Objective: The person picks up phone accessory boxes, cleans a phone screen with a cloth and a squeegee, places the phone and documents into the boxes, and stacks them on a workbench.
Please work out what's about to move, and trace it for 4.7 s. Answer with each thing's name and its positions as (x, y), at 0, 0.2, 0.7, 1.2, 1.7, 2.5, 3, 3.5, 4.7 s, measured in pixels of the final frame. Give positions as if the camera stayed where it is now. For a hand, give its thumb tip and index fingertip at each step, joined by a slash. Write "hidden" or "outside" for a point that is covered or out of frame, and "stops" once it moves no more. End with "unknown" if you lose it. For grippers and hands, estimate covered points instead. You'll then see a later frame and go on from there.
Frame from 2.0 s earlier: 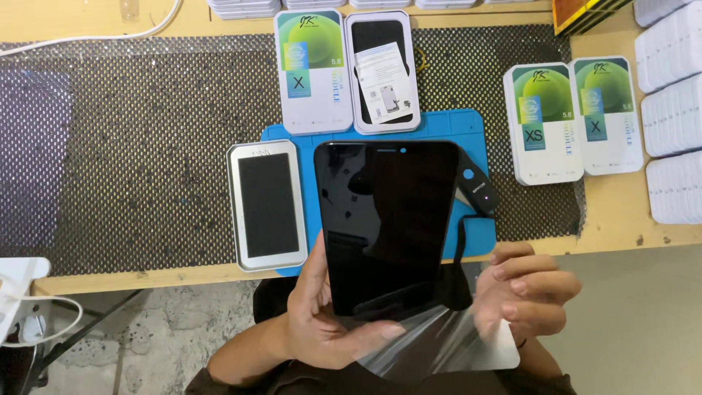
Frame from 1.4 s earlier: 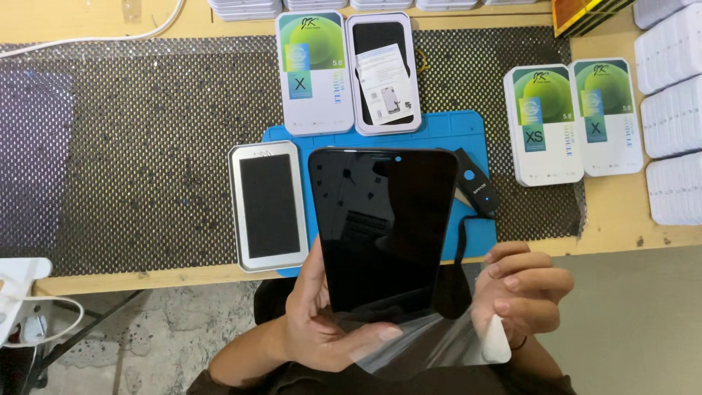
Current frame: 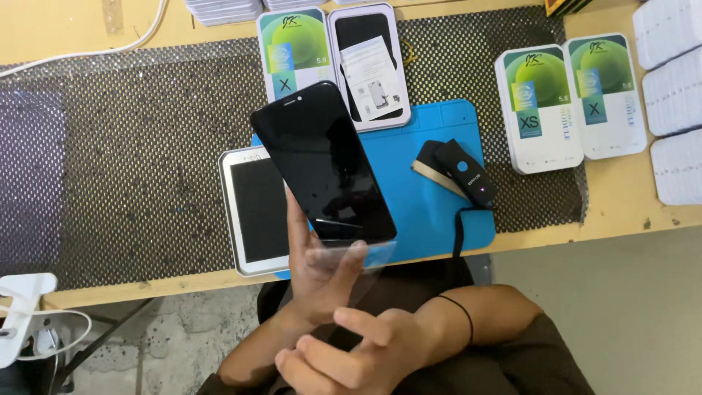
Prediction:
black phone screen panel: (327, 170) (316, 168) (321, 177) (377, 176) (382, 180) (372, 181) (375, 198) stops
clear protective film: (335, 294) (337, 294) (346, 299) (390, 212) (380, 185) (374, 181) (376, 200) (376, 201) (379, 197)
black squeegee with beige felt edge: (435, 169) (435, 169) (435, 169) (435, 169) (435, 169) (435, 169) (435, 169) (435, 169) (411, 237)
black handheld barcode scanner: (465, 173) (465, 173) (465, 173) (465, 173) (465, 173) (465, 173) (465, 173) (491, 154) (502, 150)
left hand: (362, 243)/(293, 180) (356, 239)/(283, 186) (357, 245)/(284, 190) (380, 240)/(339, 174) (383, 240)/(348, 174) (360, 232)/(337, 175) (352, 243)/(343, 195) (365, 237)/(340, 189) (375, 147)/(369, 142)
right hand: (279, 367)/(283, 357) (288, 365)/(283, 353) (342, 363)/(335, 359) (435, 189)/(436, 199) (396, 121)/(409, 131) (412, 206)/(420, 155) (404, 218)/(407, 191) (476, 162)/(492, 136) (424, 254)/(408, 253)

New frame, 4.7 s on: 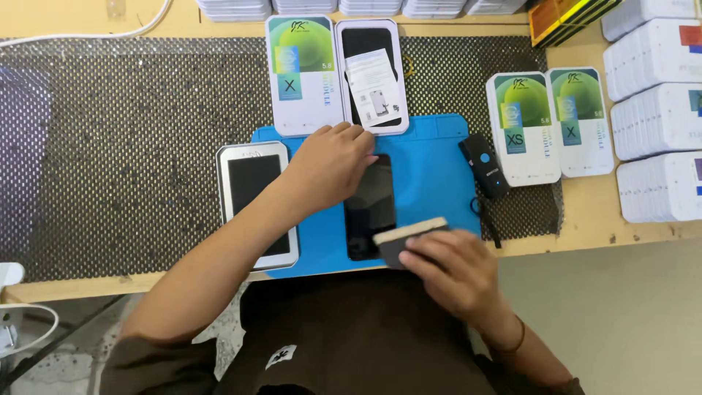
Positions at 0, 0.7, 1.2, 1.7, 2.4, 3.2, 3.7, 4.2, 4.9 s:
black phone screen panel: (370, 207) (370, 207) (370, 207) (370, 207) (370, 207) (372, 200) (331, 208) (369, 233) (384, 224)
black squeegee with beige felt edge: (411, 241) (382, 269) (367, 209) (386, 160) (372, 252) (444, 214) (449, 212) stops
left hand: (370, 157)/(364, 152) (379, 151)/(368, 153) (372, 148)/(361, 141) (335, 228)/(351, 213) (334, 231)/(358, 213) (404, 232)/(376, 193) (311, 228)/(285, 173) (380, 248)/(357, 209) (352, 223)/(357, 232)
right hand: (415, 262)/(399, 261) (380, 277)/(370, 275) (373, 222)/(358, 220) (403, 159)/(388, 145) (372, 233)/(354, 228) (441, 206)/(439, 183) (440, 205)/(439, 187) (378, 245)/(378, 233) (364, 228)/(376, 201)

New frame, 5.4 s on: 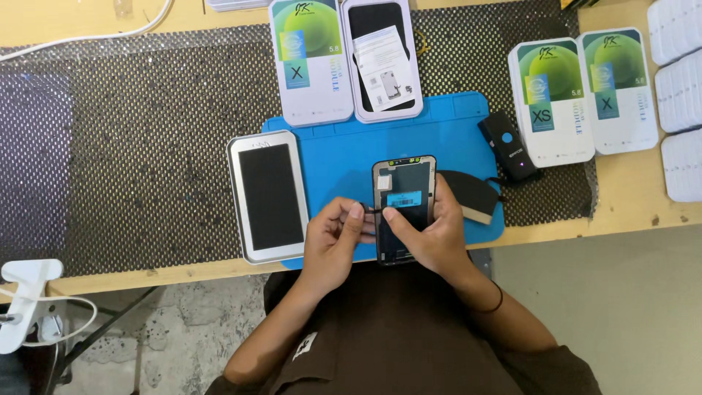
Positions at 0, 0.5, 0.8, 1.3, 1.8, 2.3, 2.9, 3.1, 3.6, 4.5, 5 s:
black phone screen panel: (405, 210) (406, 212) (406, 217) (402, 215) (400, 216) (385, 217) (385, 218) (385, 218) (388, 214) (395, 214) (386, 221)
left hand: (359, 207)/(372, 217) (360, 213)/(372, 219) (361, 223)/(375, 226) (372, 228)/(378, 208) (377, 229)/(368, 227) (376, 219)/(363, 210) (372, 220)/(358, 210) (370, 218)/(359, 208) (368, 219)/(358, 205) (342, 221)/(340, 198) (378, 220)/(373, 194)
right hand: (389, 210)/(401, 186) (393, 211)/(403, 182) (399, 217)/(400, 186) (398, 214)/(397, 186) (398, 216)/(396, 186) (399, 225)/(388, 185) (400, 231)/(389, 191) (399, 233)/(389, 196) (389, 221)/(385, 188) (398, 210)/(393, 185) (392, 217)/(383, 188)

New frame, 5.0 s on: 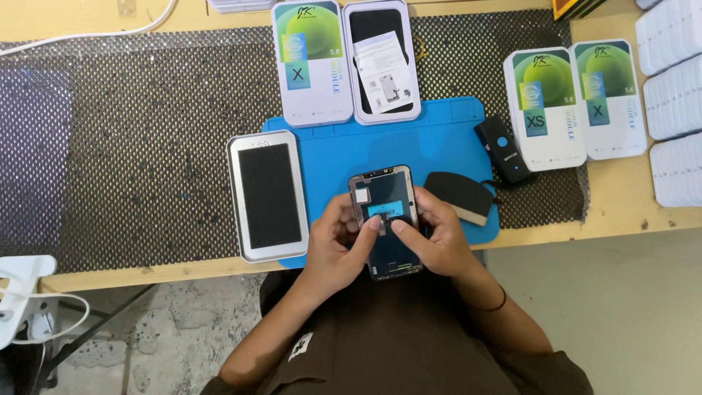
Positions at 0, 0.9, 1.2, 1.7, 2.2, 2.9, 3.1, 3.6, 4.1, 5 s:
black phone screen panel: (386, 222) (385, 224) (383, 221) (391, 213) (392, 215) (396, 216) (398, 215) (399, 215) (392, 220) (384, 219)
left hand: (377, 221)/(372, 195) (375, 219)/(369, 199) (398, 245)/(348, 182) (357, 211)/(360, 209) (355, 212)/(349, 203) (356, 212)/(344, 201) (366, 220)/(352, 206) (361, 213)/(361, 213) (374, 219)/(379, 208) (387, 225)/(374, 210)
right hand: (391, 218)/(383, 189) (400, 225)/(384, 195) (399, 224)/(388, 196) (408, 217)/(396, 191) (407, 218)/(396, 193) (402, 204)/(393, 182) (405, 206)/(396, 182) (399, 200)/(398, 180) (398, 210)/(394, 181) (395, 215)/(391, 177)

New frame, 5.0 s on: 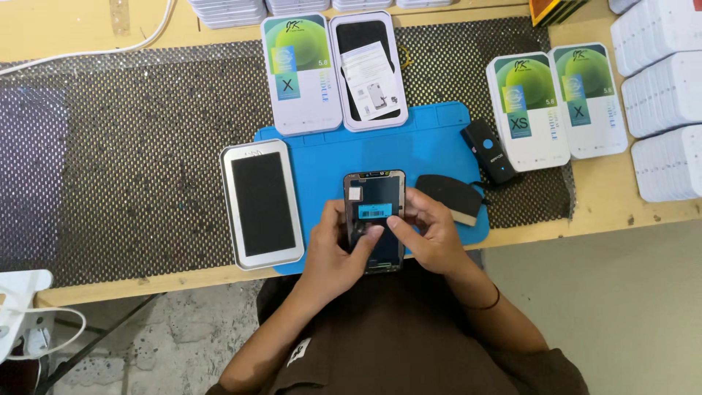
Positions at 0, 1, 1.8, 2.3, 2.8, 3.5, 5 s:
black phone screen panel: (375, 222) (350, 215) (350, 200) (352, 200) (352, 201) (347, 215) (374, 219)
black squeegee with beige felt edge: (449, 199) (449, 199) (449, 199) (449, 199) (449, 199) (434, 202) (456, 209)
black handheld barcode scanner: (488, 153) (485, 149) (447, 230) (427, 255) (432, 233) (464, 167) (464, 167)
left hand: (379, 227)/(365, 213) (337, 218)/(343, 207) (321, 226)/(331, 197) (331, 220)/(335, 185) (333, 220)/(336, 187) (324, 214)/(333, 200) (309, 233)/(322, 219)
right hand: (386, 217)/(381, 180) (461, 169)/(471, 144) (434, 233)/(439, 216) (421, 268)/(424, 250) (424, 241)/(424, 225) (414, 202)/(415, 186) (394, 219)/(385, 204)

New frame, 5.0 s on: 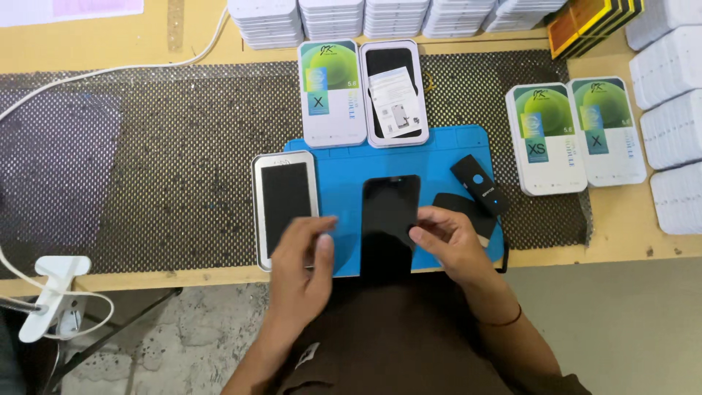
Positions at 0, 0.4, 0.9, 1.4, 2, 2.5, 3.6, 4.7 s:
black phone screen panel: (388, 228) (409, 223) (432, 239) (460, 221) (425, 220) (394, 208) (403, 209) (395, 201)
white box tray with black foam lining: (395, 93) (395, 93) (399, 123) (398, 214) stops
white printed paper leaflet: (395, 102) (395, 102) (395, 102) (401, 221) (301, 191) (303, 193) (303, 193) (372, 251)
left hand: (327, 235)/(339, 224) (332, 193)/(320, 173) (373, 179)/(385, 169) (405, 227)/(385, 190) (304, 195)/(278, 154) (384, 224)/(374, 183) (395, 218)/(376, 194) (328, 225)/(352, 231)
right hand: (407, 229)/(399, 214) (426, 219)/(411, 207) (448, 230)/(436, 218) (476, 219)/(463, 204) (445, 216)/(436, 199) (429, 214)/(432, 195) (429, 216)/(423, 206) (378, 250)/(382, 206)

